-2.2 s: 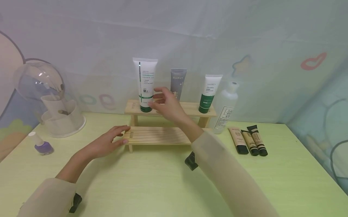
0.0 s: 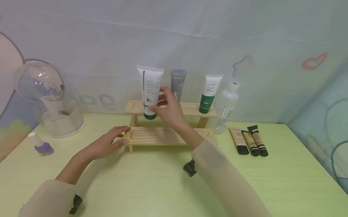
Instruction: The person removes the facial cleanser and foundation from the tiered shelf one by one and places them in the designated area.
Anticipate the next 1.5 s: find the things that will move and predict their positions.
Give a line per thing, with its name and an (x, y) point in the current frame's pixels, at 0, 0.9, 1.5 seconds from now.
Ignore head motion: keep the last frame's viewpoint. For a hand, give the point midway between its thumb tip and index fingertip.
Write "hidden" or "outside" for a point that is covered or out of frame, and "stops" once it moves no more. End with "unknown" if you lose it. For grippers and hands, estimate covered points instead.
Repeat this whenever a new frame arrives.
large white cleanser tube with green cap: (150, 92) (165, 102) (182, 114)
right hand: (152, 98) (165, 107) (181, 117)

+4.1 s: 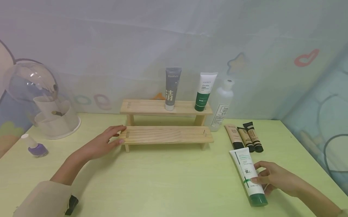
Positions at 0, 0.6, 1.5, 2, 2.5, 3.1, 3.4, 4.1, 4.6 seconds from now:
right hand: (244, 171) (245, 171) (251, 166) (253, 159) (245, 152) (229, 147) (222, 142) (205, 130) (195, 122)

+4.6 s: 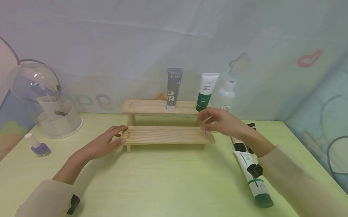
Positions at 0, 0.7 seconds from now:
right hand: (197, 123) (183, 113)

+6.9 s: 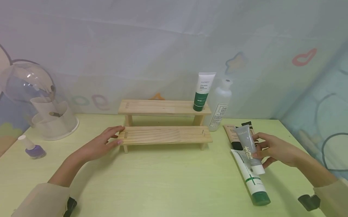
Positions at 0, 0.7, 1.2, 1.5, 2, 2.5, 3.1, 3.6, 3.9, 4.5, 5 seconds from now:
gray cleanser tube with white cap: (250, 149) (265, 169) (263, 173) (262, 173) (263, 172) (265, 173) (263, 172) stops
right hand: (244, 146) (259, 164) (256, 167) (256, 166) (257, 166) (261, 166) (263, 163) (262, 158) (260, 154) (248, 147) (234, 145)

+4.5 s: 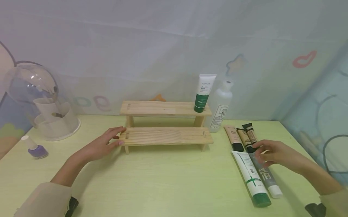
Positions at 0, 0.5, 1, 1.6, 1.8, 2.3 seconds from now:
right hand: (249, 149) (234, 146) (220, 143) (209, 131) (206, 125) (205, 113)

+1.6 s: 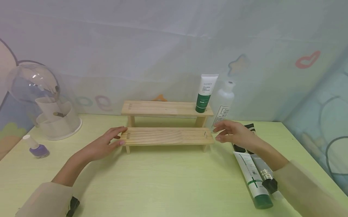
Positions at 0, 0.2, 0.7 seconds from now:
right hand: (210, 131) (208, 126) (206, 113)

